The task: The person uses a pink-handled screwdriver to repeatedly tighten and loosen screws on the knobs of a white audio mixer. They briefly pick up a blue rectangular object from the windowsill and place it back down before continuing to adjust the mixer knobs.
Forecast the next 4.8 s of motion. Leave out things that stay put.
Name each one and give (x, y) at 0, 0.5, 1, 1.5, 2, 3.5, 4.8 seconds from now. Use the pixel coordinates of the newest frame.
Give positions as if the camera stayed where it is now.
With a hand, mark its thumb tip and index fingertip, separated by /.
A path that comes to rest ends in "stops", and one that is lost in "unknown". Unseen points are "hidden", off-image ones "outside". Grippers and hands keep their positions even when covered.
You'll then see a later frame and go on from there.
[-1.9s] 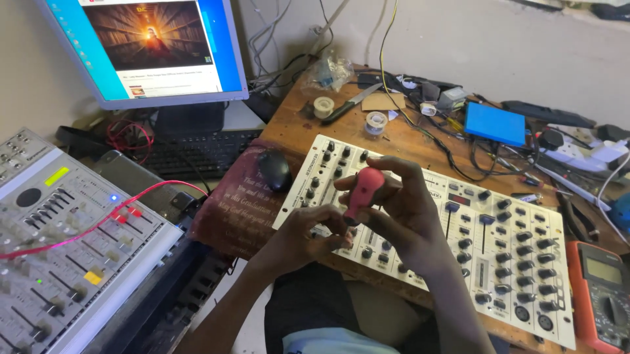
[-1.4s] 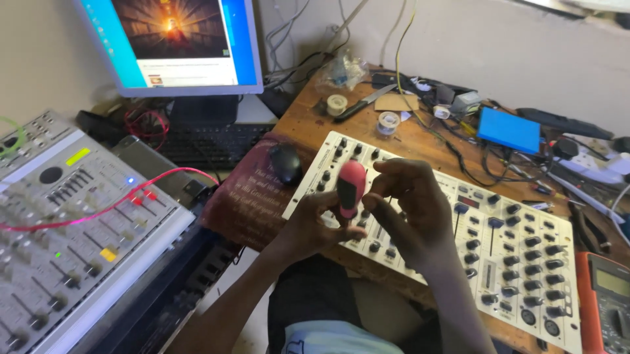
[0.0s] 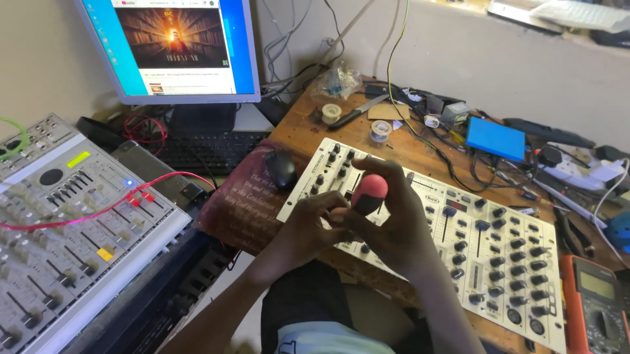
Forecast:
pink and black screwdriver: (364, 202) (368, 205) (385, 201) (490, 185) (517, 201) (377, 178) (369, 184)
left hand: (359, 230)/(352, 221) (353, 231)/(348, 222) (342, 247)/(341, 239) (418, 177)/(416, 179) (440, 178)/(437, 179) (361, 215)/(366, 206) (365, 217)/(361, 201)
right hand: (340, 212)/(359, 159) (334, 227)/(356, 169) (349, 214)/(366, 182) (440, 179)/(478, 154) (488, 184)/(509, 175) (368, 181)/(375, 158) (348, 193)/(367, 145)

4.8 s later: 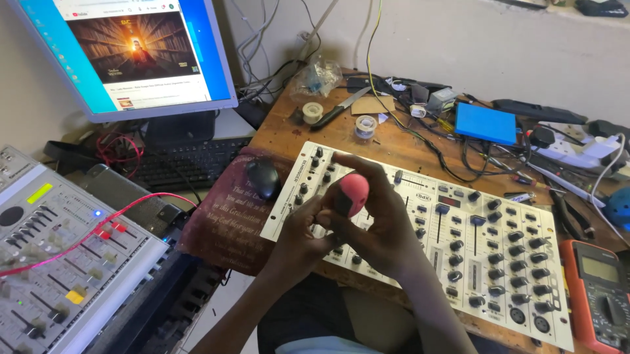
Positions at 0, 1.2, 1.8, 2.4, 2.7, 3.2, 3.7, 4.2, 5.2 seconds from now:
pink and black screwdriver: (345, 202) (342, 194) (338, 193) (351, 201) (347, 206) (342, 202) (355, 192) (338, 196) (391, 195)
left hand: (346, 233)/(342, 216) (351, 230)/(352, 212) (340, 234)/(337, 223) (320, 257)/(329, 239) (323, 251)/(342, 235) (349, 236)/(342, 223) (342, 227)/(350, 223) (346, 238)/(325, 231) (374, 237)/(378, 228)
right hand: (321, 219)/(337, 163) (320, 202)/(329, 157) (318, 197)/(336, 138) (352, 198)/(354, 149) (351, 202)/(343, 161) (318, 225)/(324, 163) (334, 210)/(349, 143) (319, 219)/(331, 157) (404, 221)/(407, 189)

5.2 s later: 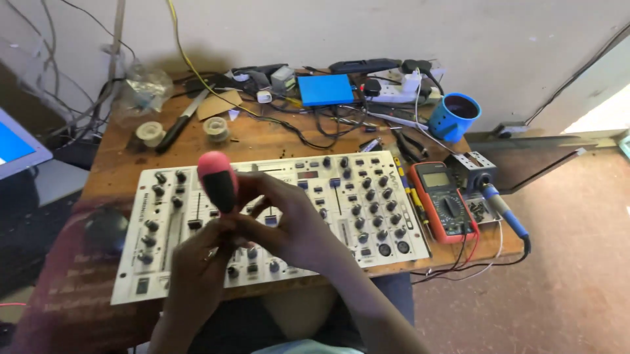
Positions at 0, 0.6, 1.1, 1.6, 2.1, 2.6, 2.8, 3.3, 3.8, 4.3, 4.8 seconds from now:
pink and black screwdriver: (225, 197) (324, 190) (325, 191) (281, 180) (245, 193) (212, 213) (187, 218) (167, 224) (168, 224) (197, 217) (221, 197)
left hand: (238, 241)/(239, 230) (325, 226)/(332, 217) (327, 227)/(333, 218) (290, 224)/(299, 210) (258, 235)/(266, 221) (220, 253)/(224, 249) (187, 256)/(194, 257) (170, 262)/(180, 259) (176, 256)/(182, 254) (177, 271)/(180, 262) (194, 276)/(191, 273)
right hand: (228, 223)/(226, 188) (410, 183)/(407, 184) (411, 199)/(417, 210) (409, 200)/(411, 208) (399, 164)/(403, 171) (196, 239)/(188, 215) (172, 244)/(164, 221) (153, 248)/(142, 225) (144, 254)/(135, 227) (155, 246)/(152, 201) (177, 222)/(183, 186)

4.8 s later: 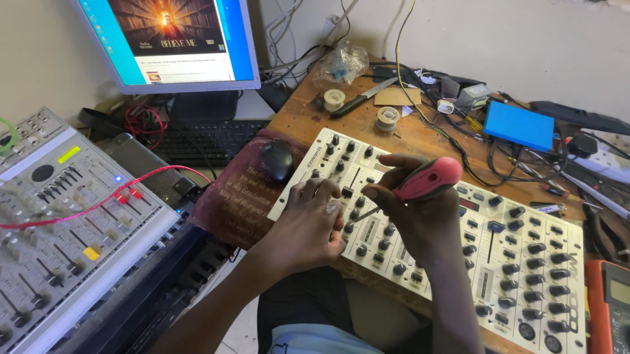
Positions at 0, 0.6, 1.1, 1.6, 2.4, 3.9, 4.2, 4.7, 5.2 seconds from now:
pink and black screwdriver: (411, 188) (420, 187) (420, 187) (420, 187) (422, 188) (365, 184) (343, 193) (350, 193) (357, 188)
left hand: (332, 237)/(330, 233) (333, 232)/(329, 228) (337, 234)/(333, 226) (333, 233)/(335, 225) (336, 235)/(333, 228) (348, 212)/(358, 219) (349, 216)/(352, 204) (359, 223)/(350, 206) (341, 218)/(340, 216)
right hand: (364, 190)/(382, 162) (370, 190)/(389, 163) (370, 191)/(389, 165) (370, 191)/(389, 165) (372, 193)/(392, 164) (329, 198)/(337, 169) (323, 209)/(331, 165) (330, 220)/(334, 197) (330, 228)/(337, 160)

